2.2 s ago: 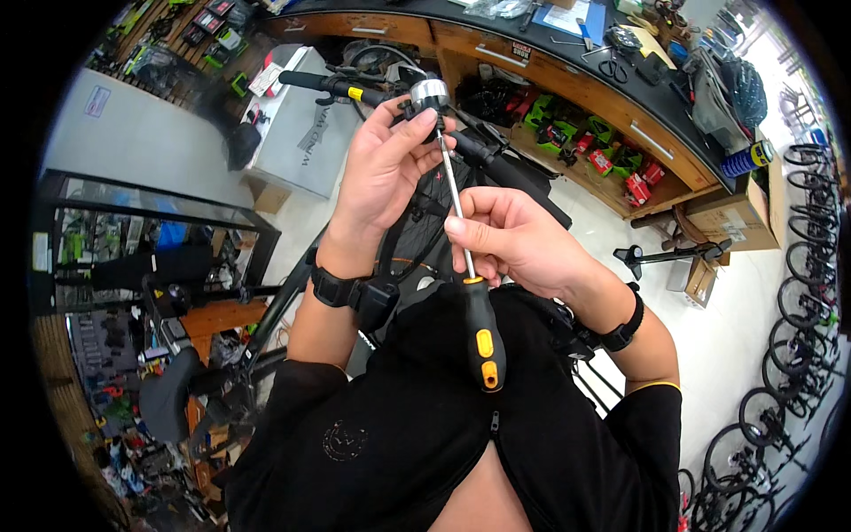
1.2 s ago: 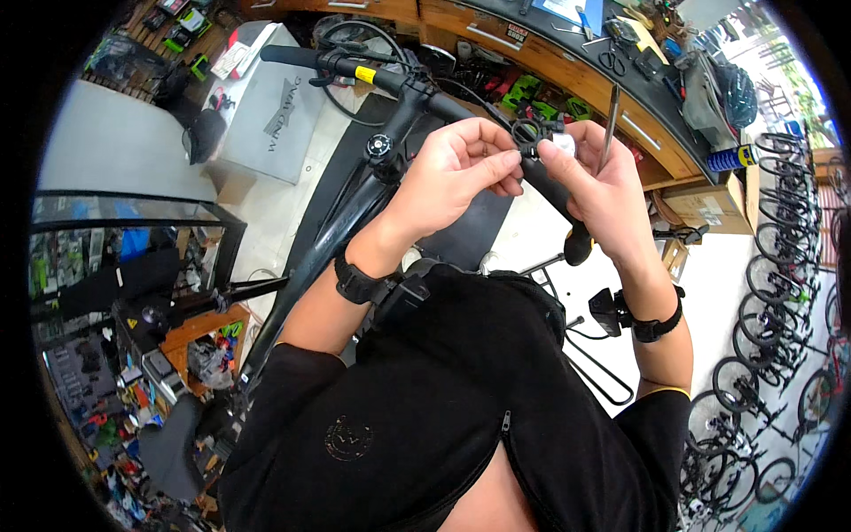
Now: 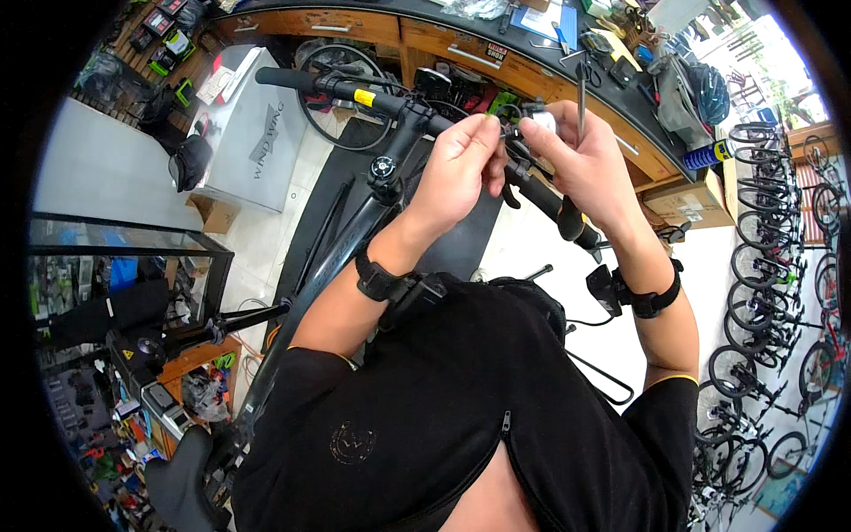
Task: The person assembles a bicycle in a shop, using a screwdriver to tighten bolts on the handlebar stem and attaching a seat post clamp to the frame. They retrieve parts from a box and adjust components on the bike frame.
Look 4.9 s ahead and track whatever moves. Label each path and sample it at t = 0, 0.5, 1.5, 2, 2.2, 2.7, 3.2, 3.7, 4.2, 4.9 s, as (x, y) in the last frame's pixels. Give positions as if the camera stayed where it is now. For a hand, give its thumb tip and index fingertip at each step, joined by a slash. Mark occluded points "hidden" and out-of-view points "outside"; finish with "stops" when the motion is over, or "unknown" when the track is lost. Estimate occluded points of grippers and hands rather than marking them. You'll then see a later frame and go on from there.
silver bicycle bell: (536, 124) (541, 120) (542, 114) (532, 126) (516, 133) hidden hidden hidden hidden (498, 180)
black and yellow screwdriver: (576, 166) (578, 160) (579, 150) (563, 151) (555, 153) (523, 134) (522, 127) (527, 163) (535, 170) (540, 200)
small bell clamp screw: hidden hidden hidden (474, 186) (459, 180) (458, 151) hidden hidden hidden hidden
left hand: (492, 118)/(502, 147) (492, 114)/(500, 162) (501, 122)/(509, 143) (469, 179)/(485, 173) (456, 173)/(475, 170) (457, 142)/(457, 141) (457, 136)/(454, 144) (462, 160)/(464, 169) (468, 174)/(466, 180) (472, 206)/(475, 202)
right hand: (524, 124)/(540, 134) (527, 122)/(541, 129) (528, 117)/(541, 129) (527, 132)/(535, 137) (511, 133)/(521, 144) (479, 122)/(487, 126) (472, 127)/(492, 132) (480, 161)/(490, 169) (489, 168)/(498, 179) (486, 199)/(506, 189)

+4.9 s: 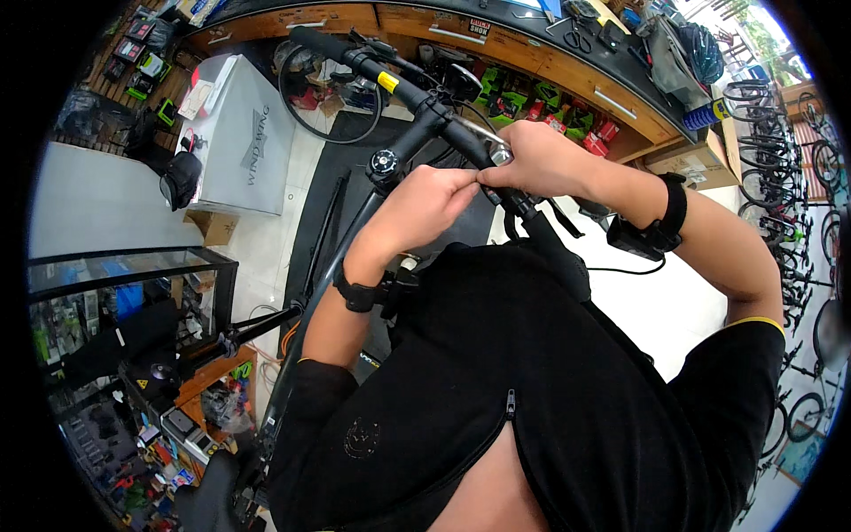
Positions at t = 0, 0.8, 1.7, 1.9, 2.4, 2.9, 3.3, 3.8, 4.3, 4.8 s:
silver bicycle bell: (500, 156) (499, 90) stops
black and yellow screwdriver: (545, 173) (622, 170) (504, 190) (501, 192) (499, 189) (473, 198) (470, 195) (462, 195) stops
left hand: (475, 186)/(477, 181) (467, 160)/(467, 145) (460, 130)/(462, 127) (465, 132)/(467, 129) (468, 134)/(466, 131) (475, 133)/(461, 126) (477, 127)/(462, 124) (478, 128)/(466, 127) (483, 119)/(470, 123) (475, 144)/(480, 153)
right hand: (489, 177)/(508, 165) (597, 136)/(600, 171) (493, 181)/(489, 184) (492, 184)/(487, 186) (492, 182)/(493, 183) (463, 179)/(454, 189) (463, 173)/(452, 185) (459, 169)/(448, 182) (463, 164)/(448, 176) (475, 148)/(456, 158)

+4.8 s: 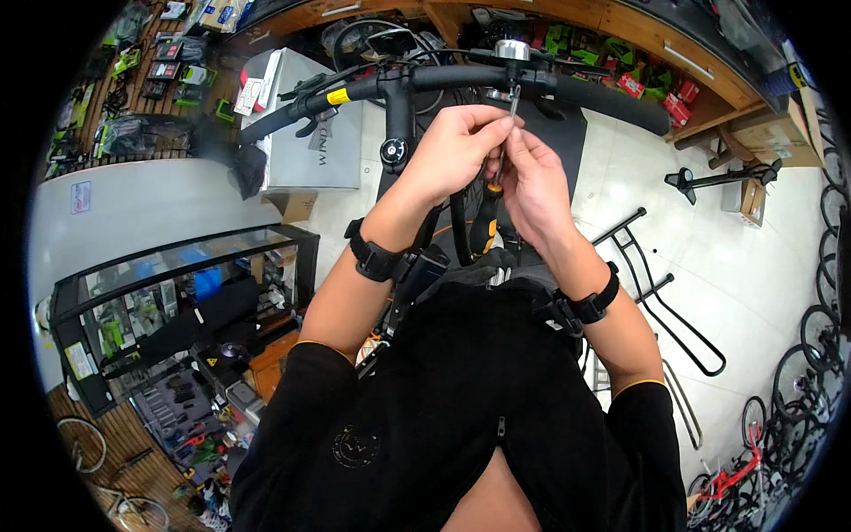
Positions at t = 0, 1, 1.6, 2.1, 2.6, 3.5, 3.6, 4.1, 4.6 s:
left hand: (513, 123)/(522, 131) (515, 116)/(520, 122) (514, 119)/(528, 130) (517, 114)/(517, 120) (526, 116)/(504, 132) (503, 72)/(510, 45) (512, 65)/(509, 49) (521, 59)/(504, 39) (510, 62)/(497, 33)
right hand: (515, 127)/(494, 140) (514, 135)/(496, 151) (509, 138)/(494, 157) (500, 144)/(498, 147) (500, 142)/(490, 153) (502, 138)/(494, 148) (501, 136)/(495, 145) stops

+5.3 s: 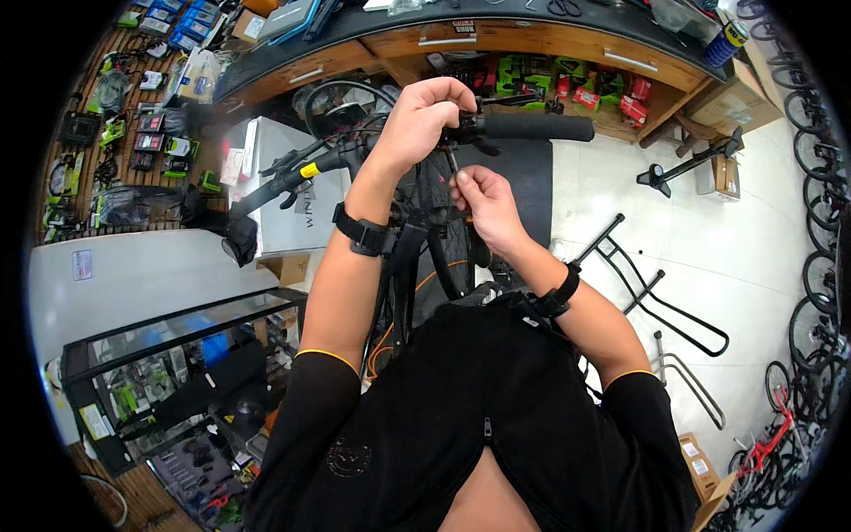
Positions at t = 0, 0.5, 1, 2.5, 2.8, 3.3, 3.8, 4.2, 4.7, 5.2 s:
silver bicycle bell: (449, 112) (435, 117) (431, 119) (430, 114) (437, 114) (439, 115) (437, 113) (434, 111) stops
black and yellow screwdriver: (464, 202) (456, 190) (449, 190) (453, 187) (454, 202) (458, 203) (450, 202) (450, 199) (457, 202) (454, 207)
left hand: (456, 119)/(470, 106) (443, 135)/(440, 107) (438, 134)/(438, 106) (440, 135)/(439, 103) (443, 134)/(443, 101) (447, 139)/(444, 100) (441, 134)/(439, 98) (430, 136)/(420, 108) (459, 191)/(449, 183) (453, 191)/(446, 191)
right hand: (456, 177)/(450, 188) (448, 174)/(442, 179) (445, 163)/(442, 173) (446, 153)/(437, 165) (446, 153)/(444, 162) (450, 154)/(447, 166) (449, 149)/(441, 165) (448, 148)/(438, 163) (446, 147)/(434, 160) (471, 241)/(462, 233)

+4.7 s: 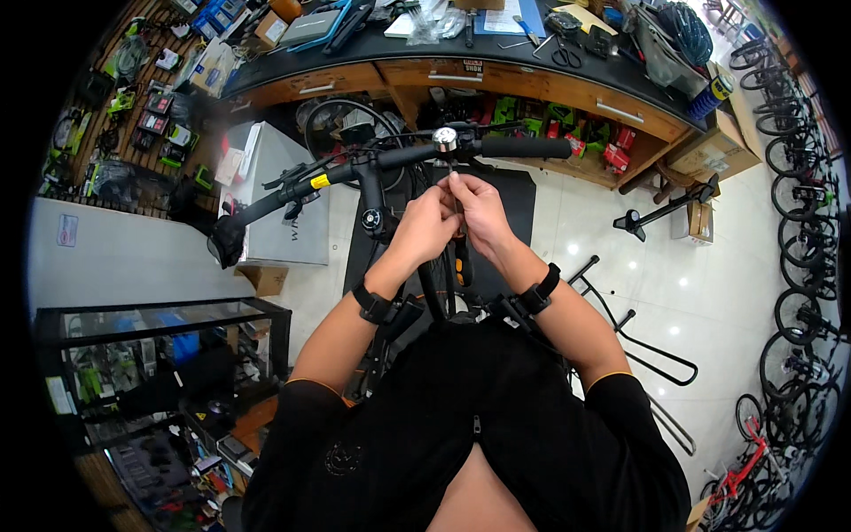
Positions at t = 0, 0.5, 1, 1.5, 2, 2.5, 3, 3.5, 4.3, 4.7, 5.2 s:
left hand: (459, 217)/(451, 208) (454, 216)/(447, 216) (444, 158)/(453, 128) (444, 149)/(452, 125) (446, 154)/(453, 128) (442, 157)/(449, 130) (445, 155)/(452, 129) (443, 161)/(451, 130) (441, 168)/(452, 127) stops
right hand: (453, 175)/(440, 186) (462, 265)/(454, 257) (470, 249)/(458, 240) (474, 250)/(461, 249) (473, 250)/(458, 247) (468, 244)/(456, 246) (474, 241)/(460, 254) (463, 240)/(445, 250) (470, 238)/(448, 244) (468, 235)/(447, 250) (467, 241)/(452, 253)

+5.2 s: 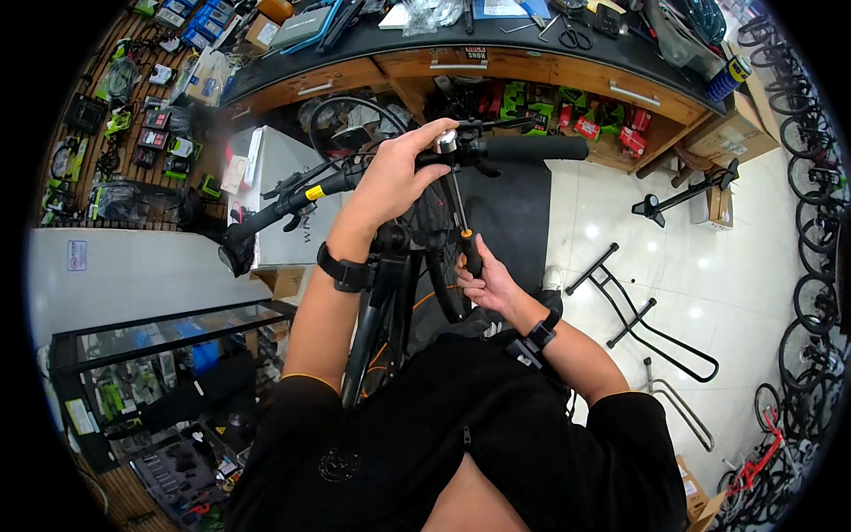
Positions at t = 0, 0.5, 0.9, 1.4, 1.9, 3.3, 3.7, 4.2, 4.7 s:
black and yellow screwdriver: (465, 230) (473, 227) (462, 228) (468, 231) (529, 250) (640, 131) (652, 77) (636, 40) (625, 45)
right hand: (477, 245)/(462, 258) (487, 236)/(470, 254) (478, 243)/(459, 250) (481, 236)/(461, 252) (547, 246)/(531, 268) (665, 143)/(660, 157) (660, 78)/(656, 85) (631, 41)/(637, 53) (616, 46)/(629, 44)

